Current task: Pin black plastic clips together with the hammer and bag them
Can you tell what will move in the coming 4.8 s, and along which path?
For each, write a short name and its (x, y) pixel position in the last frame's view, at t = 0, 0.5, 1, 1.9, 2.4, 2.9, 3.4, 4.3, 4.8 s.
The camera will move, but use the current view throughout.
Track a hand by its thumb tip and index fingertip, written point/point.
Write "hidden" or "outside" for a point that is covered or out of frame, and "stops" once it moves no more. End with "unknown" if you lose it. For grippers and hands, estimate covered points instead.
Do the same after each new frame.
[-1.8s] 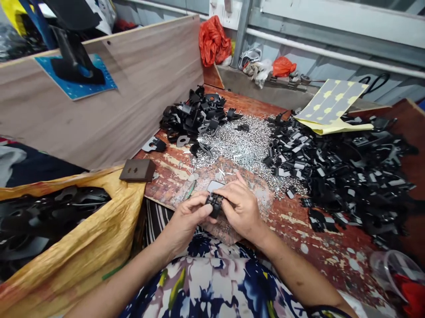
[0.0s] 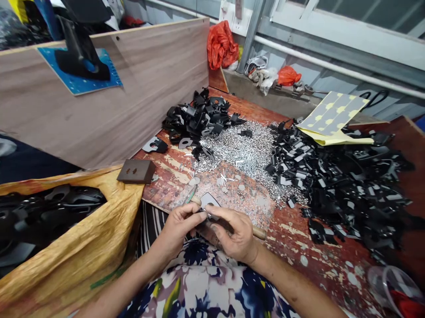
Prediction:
wooden-handled hammer: (226, 223) (226, 223) (226, 223) (226, 223) (226, 223) (213, 209) (230, 206) (224, 203) (230, 210)
black clip with grey holed plate: (208, 208) (205, 204) (200, 199) (198, 201) (196, 200) (171, 225) (179, 215) outside hidden
small black clip piece: (207, 217) (199, 212) (193, 208) hidden hidden hidden hidden hidden hidden
small metal pin: hidden (231, 176) (227, 182) (193, 210) hidden hidden hidden hidden hidden
left hand: (208, 214)/(197, 226) (201, 211)/(194, 222) (192, 197)/(196, 204) (193, 200)/(195, 207) (194, 202)/(189, 211) (163, 222)/(165, 212) (177, 210)/(185, 215) outside (96, 244)/(107, 243)
right hand: (214, 228)/(207, 212) (238, 180)/(233, 183) (237, 189)/(228, 187) (208, 213)/(193, 212) (190, 222)/(180, 219) (211, 213)/(217, 209) (239, 222)/(230, 203) (229, 218)/(222, 204) (213, 168)/(211, 157)

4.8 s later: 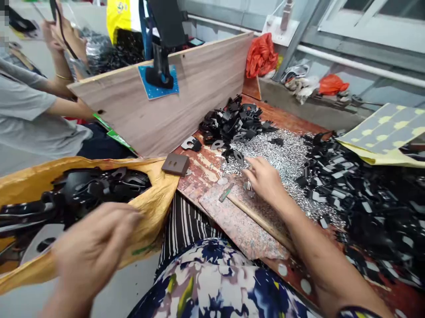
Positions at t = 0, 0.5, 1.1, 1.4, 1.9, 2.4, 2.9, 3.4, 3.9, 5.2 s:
black clip with grey holed plate: (235, 156) (237, 209) (235, 208) (238, 208) (247, 207) (246, 207) (234, 207) (240, 206) (245, 205) (235, 201)
small black clip piece: hidden hidden (305, 182) (311, 181) (257, 203) (248, 210) (234, 212) (243, 210) hidden (229, 208)
left hand: (155, 216)/(160, 217) (232, 221)/(232, 220) (236, 216)/(227, 225) (241, 214)/(237, 218) (252, 214)/(251, 214) (251, 214)/(251, 218) (235, 213)/(233, 220) (243, 211)/(232, 219) (247, 211)/(237, 222) (231, 204)/(226, 208)
right hand: (244, 171)/(242, 161) (251, 202)/(240, 198) (304, 186)/(297, 180) (308, 181)/(302, 178) (261, 203)/(253, 200) (254, 212)/(244, 203) (250, 211)/(238, 207) (255, 207)/(247, 210) (258, 226)/(248, 213) (264, 183)/(258, 185)

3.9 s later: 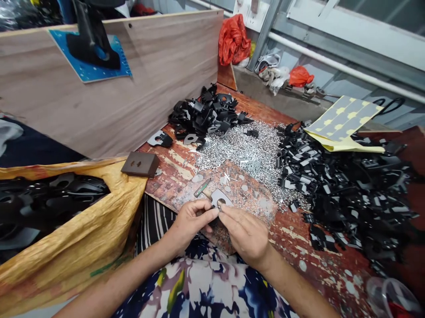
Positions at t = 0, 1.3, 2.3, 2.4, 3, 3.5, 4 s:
wooden-handled hammer: (205, 190) (205, 190) (205, 190) (205, 190) (205, 190) (217, 209) (205, 211)
black clip with grey holed plate: (219, 202) (209, 199) (208, 191) (206, 191) (184, 212) (181, 204) (176, 204)
small metal pin: hidden (233, 174) (197, 201) hidden hidden hidden hidden
left hand: (220, 210)/(210, 222) (202, 204)/(199, 209) (202, 192)/(199, 198) (201, 193)/(198, 198) (176, 212)/(171, 204) (177, 202)/(183, 209) (174, 201)/(182, 212)
right hand: (230, 224)/(218, 214) (240, 177)/(235, 178) (199, 211)/(200, 215) (197, 210)/(198, 214) (206, 214)/(202, 205) (231, 217)/(222, 203) (221, 218)/(211, 202)

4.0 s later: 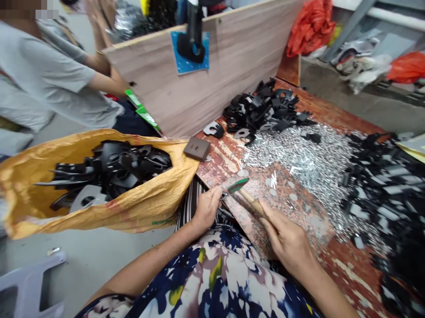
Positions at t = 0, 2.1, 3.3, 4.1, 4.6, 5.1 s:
wooden-handled hammer: (258, 208) hidden hidden hidden (277, 213) (277, 213)
yellow woven sack of clips: (103, 184) (76, 200) (110, 205) (114, 190) (144, 179) (144, 179)
black clip with grey holed plate: (240, 133) (240, 133) (240, 133) (240, 133) (238, 135) (239, 173)
right hand: (268, 222)/(261, 202) (153, 166)/(163, 171) (170, 205)/(178, 213) (185, 180)/(190, 192) (239, 138)/(230, 135) (254, 166)/(249, 161)

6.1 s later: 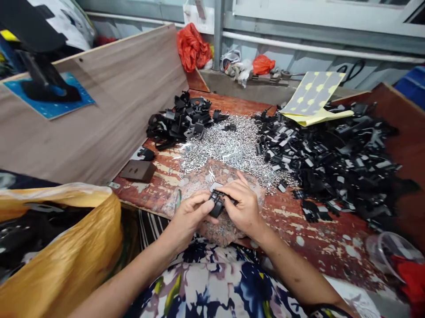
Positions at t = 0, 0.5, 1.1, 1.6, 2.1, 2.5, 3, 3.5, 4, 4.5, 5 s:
black clip with grey holed plate: (217, 201) (209, 200) (188, 200) (188, 200) (185, 199) (190, 199) (203, 207) (196, 200) (193, 199) stops
small black clip piece: (218, 197) (205, 208) (183, 207) (182, 206) (181, 204) (187, 205) hidden hidden hidden hidden hidden
small metal pin: hidden hidden hidden hidden hidden hidden hidden (213, 178) (205, 186) (183, 204) (181, 206)
left hand: (215, 203)/(218, 209) (206, 206)/(211, 211) (183, 208)/(182, 216) (182, 206)/(182, 214) (181, 207)/(183, 210) (188, 207)/(189, 210) (204, 219)/(199, 229) (192, 205)/(182, 218) (183, 203)/(179, 214) (179, 199)/(183, 208) (178, 199)/(182, 207)
right hand: (224, 194)/(210, 193) (213, 208)/(200, 199) (177, 178)/(170, 174) (204, 168)/(207, 166) (245, 165)/(234, 160) (221, 170)/(221, 173) (202, 227)/(205, 215) (221, 182)/(219, 187) (216, 183)/(205, 185) (190, 203)/(184, 204) (187, 206)/(183, 213)

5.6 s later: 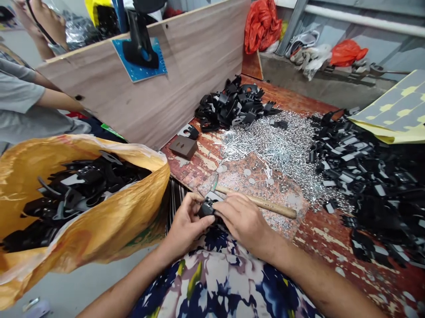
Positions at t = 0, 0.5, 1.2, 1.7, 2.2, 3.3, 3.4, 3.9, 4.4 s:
wooden-handled hammer: (254, 201) (247, 202) (247, 200) (255, 209) stops
black clip with grey holed plate: (209, 206) (205, 194) (209, 195) (124, 189) (97, 197) hidden hidden hidden hidden
black clip with grey holed plate: hidden hidden hidden hidden hidden (224, 150) (252, 171) (247, 178) (255, 194)
black clip with grey holed plate: hidden hidden hidden hidden (247, 121) (251, 173) hidden hidden hidden
small black clip piece: hidden hidden hidden hidden hidden (329, 171) (324, 168) (306, 182) (256, 194)
left hand: (212, 214)/(202, 203) (199, 191)/(206, 193) (201, 190)/(210, 194) (44, 192)/(71, 170) unknown
right hand: (224, 209)/(218, 206) (252, 205)/(250, 198) (256, 210)/(248, 193) (246, 175)/(243, 174) (251, 127)/(246, 130) (337, 178)/(320, 168) (342, 179)/(326, 171) (312, 181)/(301, 177) (263, 194)/(251, 187)

